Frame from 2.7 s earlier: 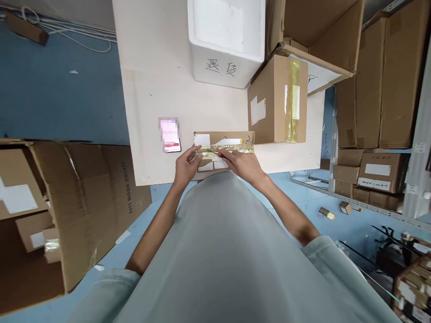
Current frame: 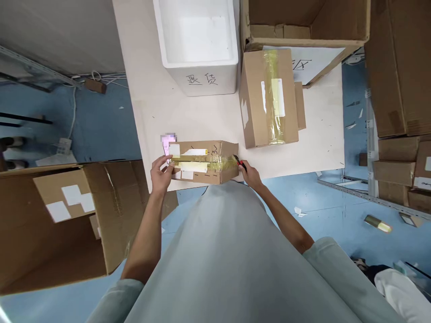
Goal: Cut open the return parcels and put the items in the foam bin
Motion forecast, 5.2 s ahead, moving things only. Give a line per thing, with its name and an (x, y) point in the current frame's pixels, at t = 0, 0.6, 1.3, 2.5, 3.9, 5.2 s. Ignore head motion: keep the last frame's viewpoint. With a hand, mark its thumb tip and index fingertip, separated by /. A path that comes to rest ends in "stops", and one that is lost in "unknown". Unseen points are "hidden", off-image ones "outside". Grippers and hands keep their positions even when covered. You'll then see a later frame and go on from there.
long narrow cardboard parcel: hidden (215, 163) (207, 165) (208, 168) (215, 165) (212, 167)
red and black utility knife: (240, 163) (237, 156) (203, 186) hidden (199, 181) (205, 170)
right hand: (241, 165)/(239, 164) (236, 160)/(236, 152) (199, 190)/(203, 177) unknown

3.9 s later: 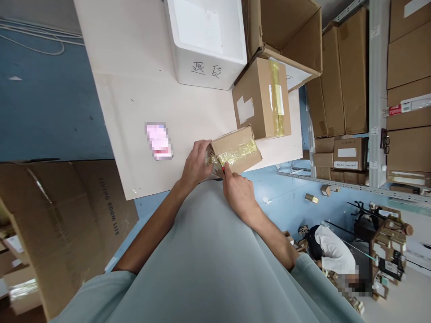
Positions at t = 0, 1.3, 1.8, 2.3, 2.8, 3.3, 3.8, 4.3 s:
long narrow cardboard parcel: (234, 153) (232, 154) (232, 155) (232, 156) (232, 157) (231, 156) (227, 147) (224, 148)
red and black utility knife: (223, 168) (228, 157) (221, 168) (217, 165) (241, 162) (262, 159) (260, 149) (256, 149)
left hand: (210, 162)/(212, 141) (204, 163)/(212, 139) (205, 164)/(217, 146) (205, 163)/(218, 146) (203, 164)/(218, 154) (202, 160)/(215, 149) (218, 152)/(221, 138) (240, 150)/(242, 145)
right hand: (231, 180)/(227, 162) (229, 162)/(232, 148) (223, 174)/(222, 162) (225, 176)/(221, 160) unknown

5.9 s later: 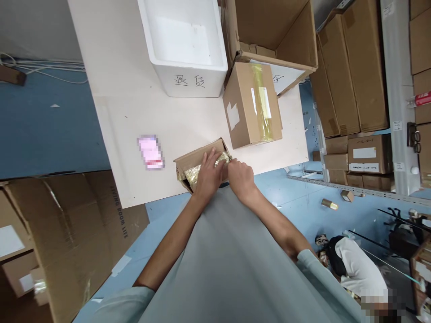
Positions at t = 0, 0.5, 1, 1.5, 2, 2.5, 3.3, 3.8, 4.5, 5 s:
long narrow cardboard parcel: (202, 165) (205, 158) (208, 155) (199, 158) (199, 160) (206, 151) (208, 150) (208, 153) (203, 153) (202, 160)
white packing sheet: hidden hidden hidden hidden hidden hidden (217, 142) (231, 142) (230, 120) (209, 161)
left hand: (223, 165)/(228, 159) (207, 163)/(198, 149) (215, 157)/(187, 143) (190, 165)/(159, 147) (179, 168)/(162, 152) (191, 162)/(193, 155) (209, 171)/(210, 164) (208, 173)/(212, 175) (195, 180)/(202, 180) (198, 188)/(204, 180)
right hand: (233, 166)/(230, 163) (254, 170)/(252, 162) (251, 168)/(250, 160) (236, 161)/(234, 160) (228, 159)/(228, 155) (221, 151)/(219, 140) (212, 122)/(211, 124) (219, 137)/(222, 124) (222, 113)/(225, 114) (207, 157)/(208, 154)

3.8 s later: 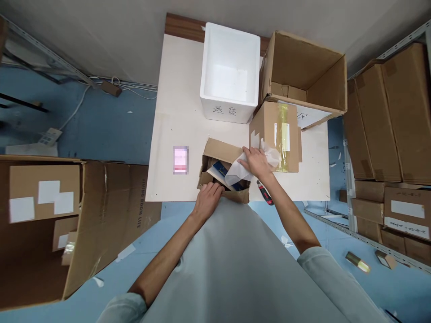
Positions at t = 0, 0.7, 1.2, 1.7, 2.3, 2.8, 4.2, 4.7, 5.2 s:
long narrow cardboard parcel: (225, 172) (222, 170) (221, 175) (227, 173) (228, 171) (219, 173) (221, 170) (211, 142) (199, 126)
blue children's book: (226, 175) (226, 175) hidden hidden (216, 172) (202, 170) (287, 157) stops
white packing sheet: (248, 166) (252, 146) (227, 177) (232, 169) (252, 171) (239, 173) (205, 112) stops
left hand: (221, 190)/(224, 193) (209, 193)/(215, 195) (210, 201)/(216, 196) (212, 179)/(215, 168) (209, 166)/(211, 145) (200, 154)/(206, 152) (201, 158)/(187, 146) (183, 137)/(181, 130) (180, 136)/(168, 122)
right hand: (239, 159)/(243, 149) (245, 140)/(248, 141) (223, 176)/(225, 173) (238, 176)/(238, 173) (241, 179)/(239, 177) (240, 187)/(254, 163) (242, 195)/(249, 174) (224, 156)/(230, 141) (226, 150)/(234, 134)

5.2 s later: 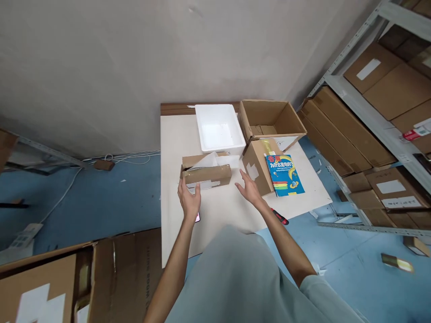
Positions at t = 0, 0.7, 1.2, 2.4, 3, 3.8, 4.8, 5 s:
blue children's book: (284, 175) (281, 174) (272, 167) (245, 188) (247, 186) (245, 194) (239, 193) (237, 175)
left hand: (198, 183)/(185, 176) (284, 189)/(278, 195) (281, 187)/(273, 183) (248, 196)/(243, 191) (243, 187)/(228, 176) (240, 188)/(239, 188) (239, 187)/(235, 177) (237, 174)/(234, 180)
right hand: (237, 183)/(238, 169) (302, 180)/(294, 186) (305, 183)/(295, 182) (275, 182)/(266, 176) (273, 180)/(262, 179) (282, 179)/(274, 175) (277, 178)/(269, 169) (275, 167)/(273, 174)

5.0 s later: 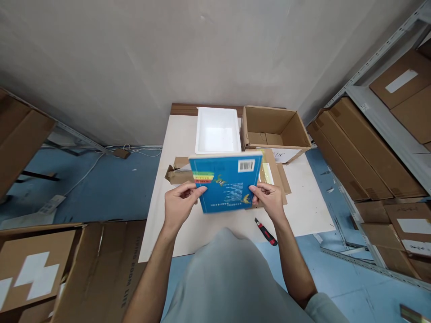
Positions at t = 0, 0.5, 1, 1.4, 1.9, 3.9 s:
long narrow cardboard parcel: (183, 171) (183, 171) (183, 171) (183, 171) (194, 177) (313, 273)
blue children's book: (226, 183) (226, 195) (226, 165) (218, 139) stops
large yellow-taped cardboard parcel: (269, 173) (269, 173) (269, 173) (269, 173) (269, 173) (258, 173)
left hand: (205, 187)/(202, 193) (194, 186)/(208, 195) (206, 167)/(203, 157) (183, 149)/(181, 140) (173, 173)/(175, 171) (264, 212)/(260, 202)
right hand: (249, 186)/(249, 193) (260, 188)/(245, 200) (243, 166)/(238, 162) (225, 154)/(227, 152) (205, 175)/(210, 172) (269, 202)/(266, 198)

